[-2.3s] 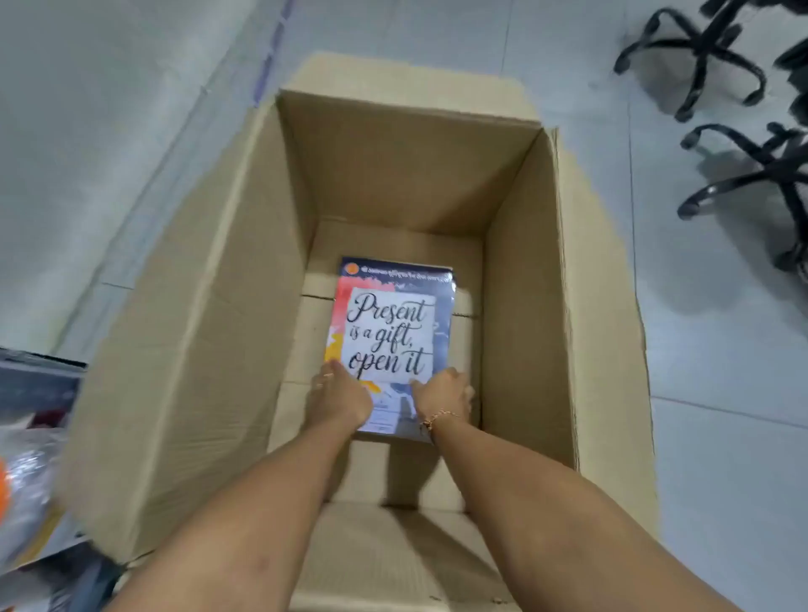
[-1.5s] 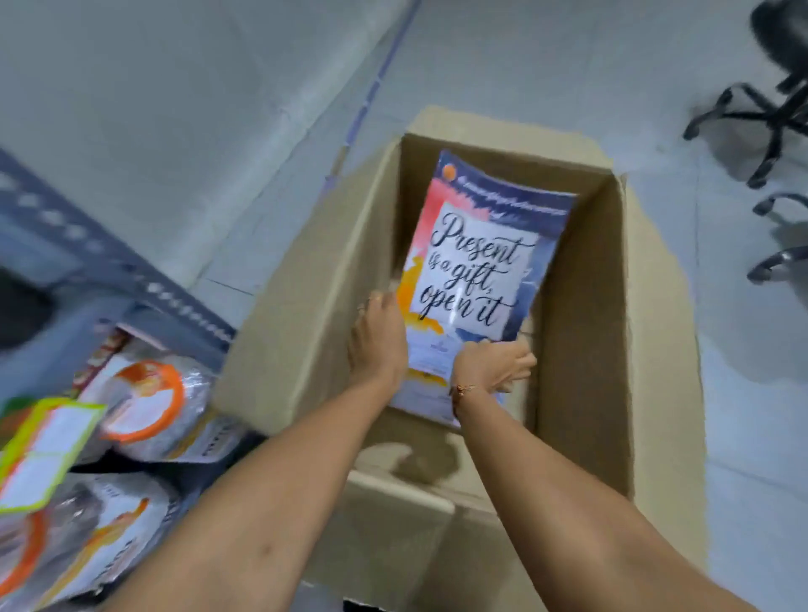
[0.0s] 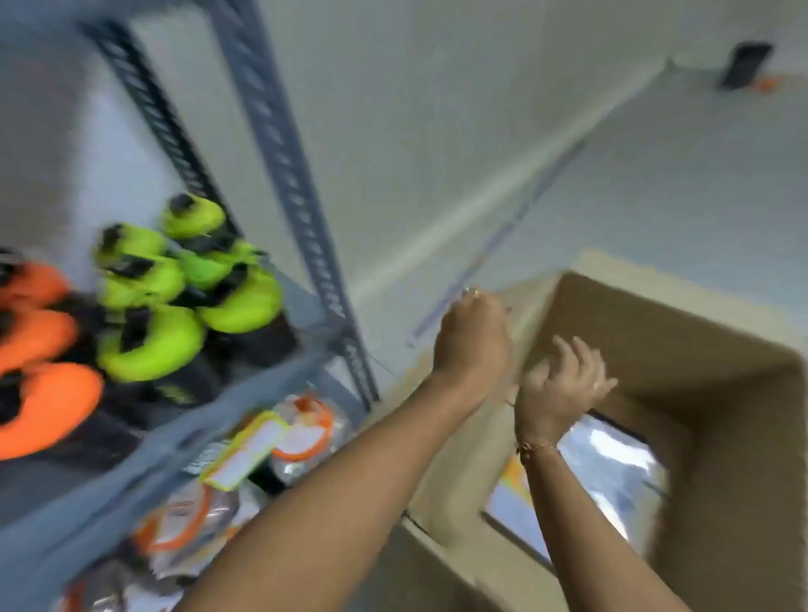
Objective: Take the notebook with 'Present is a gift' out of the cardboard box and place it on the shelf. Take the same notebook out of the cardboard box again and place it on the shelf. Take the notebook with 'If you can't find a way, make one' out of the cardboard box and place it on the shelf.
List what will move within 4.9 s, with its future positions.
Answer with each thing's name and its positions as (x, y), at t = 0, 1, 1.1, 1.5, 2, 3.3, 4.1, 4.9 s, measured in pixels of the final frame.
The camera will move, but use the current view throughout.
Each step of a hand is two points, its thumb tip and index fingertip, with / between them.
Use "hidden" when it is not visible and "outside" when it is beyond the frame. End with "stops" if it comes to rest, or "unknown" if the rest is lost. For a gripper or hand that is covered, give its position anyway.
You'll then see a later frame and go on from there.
'Present is a gift' notebook: (593, 490) (611, 474) (634, 429) hidden hidden hidden hidden hidden
'If you can't find a way' notebook: hidden hidden (553, 535) hidden hidden (581, 483) hidden hidden
left hand: (500, 340)/(511, 334) (517, 451)/(523, 449) (512, 423)/(525, 411) outside outside (511, 477)/(508, 475) unknown
right hand: (552, 382)/(554, 364) (617, 517)/(651, 515) (610, 477)/(648, 481) (268, 122)/(273, 78) outside (611, 532)/(635, 519) outside (512, 286)/(514, 269)

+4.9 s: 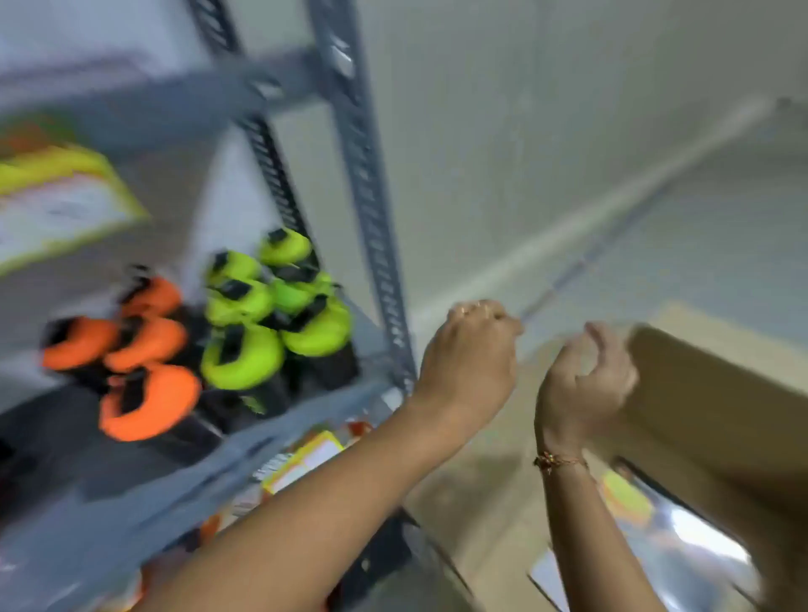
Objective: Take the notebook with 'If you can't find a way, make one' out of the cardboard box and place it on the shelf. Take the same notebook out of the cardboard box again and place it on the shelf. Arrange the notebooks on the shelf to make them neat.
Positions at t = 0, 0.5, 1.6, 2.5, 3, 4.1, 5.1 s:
'If you can't find a way' notebook: (656, 555) (646, 574) hidden outside hidden hidden hidden
left hand: (498, 346)/(515, 338) (575, 596)/(562, 560) outside outside outside outside outside
right hand: (582, 345)/(585, 327) outside (201, 88)/(249, 34) (3, 2)/(102, 39) (3, 73)/(22, 35) (83, 39)/(88, 17) (66, 34)/(84, 21)

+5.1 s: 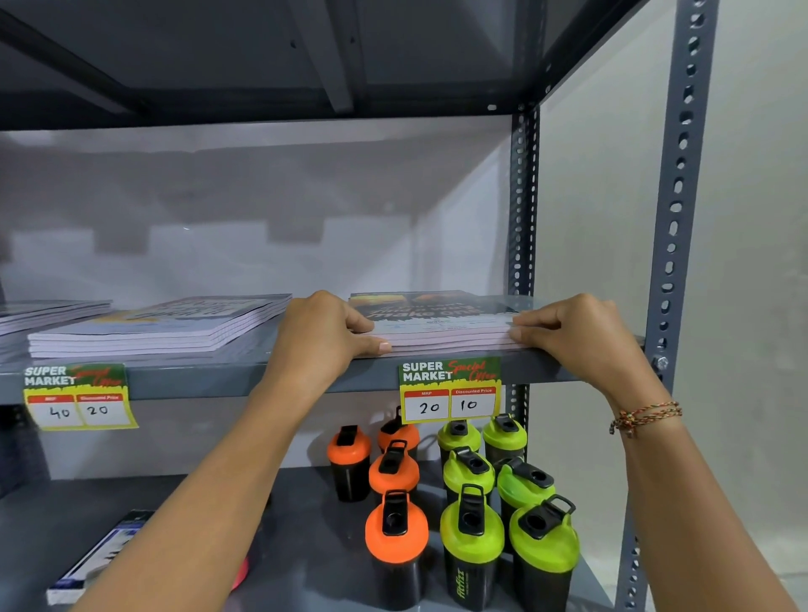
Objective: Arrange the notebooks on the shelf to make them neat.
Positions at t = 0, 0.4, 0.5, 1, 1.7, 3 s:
left hand: (390, 340)/(374, 339) (384, 337)/(367, 318) (382, 335)/(365, 316) (382, 344)/(363, 310) (368, 338)/(347, 307) (361, 332)/(349, 318)

